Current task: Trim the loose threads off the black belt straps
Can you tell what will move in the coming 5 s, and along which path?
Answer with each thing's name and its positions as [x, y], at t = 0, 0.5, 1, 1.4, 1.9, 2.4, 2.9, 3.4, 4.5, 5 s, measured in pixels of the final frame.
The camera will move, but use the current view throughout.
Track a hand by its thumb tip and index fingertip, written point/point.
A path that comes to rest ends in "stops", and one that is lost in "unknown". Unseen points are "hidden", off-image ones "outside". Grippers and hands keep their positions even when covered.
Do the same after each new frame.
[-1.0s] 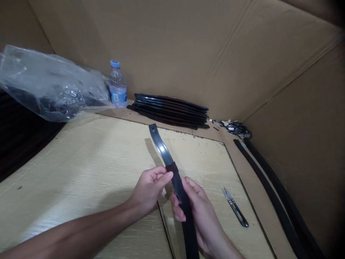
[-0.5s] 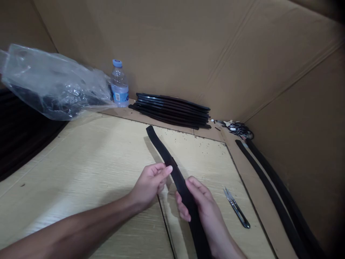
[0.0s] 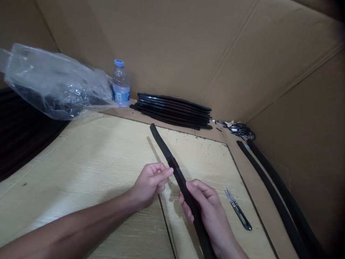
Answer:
left hand: [172, 169]/[165, 177] [176, 175]/[169, 179] [176, 175]/[166, 180] [177, 173]/[167, 177] [178, 178]/[166, 178] [179, 180]/[167, 178] [182, 199]/[181, 189] [179, 182]/[169, 181] [183, 198]/[185, 190] [182, 190]/[180, 187]
right hand: [186, 182]/[185, 197] [175, 197]/[179, 202] [182, 183]/[181, 200] [180, 184]/[178, 189] [182, 183]/[184, 195] [183, 185]/[179, 184] [174, 208]/[180, 204] [185, 185]/[185, 195] [184, 182]/[178, 200] [186, 178]/[177, 192]

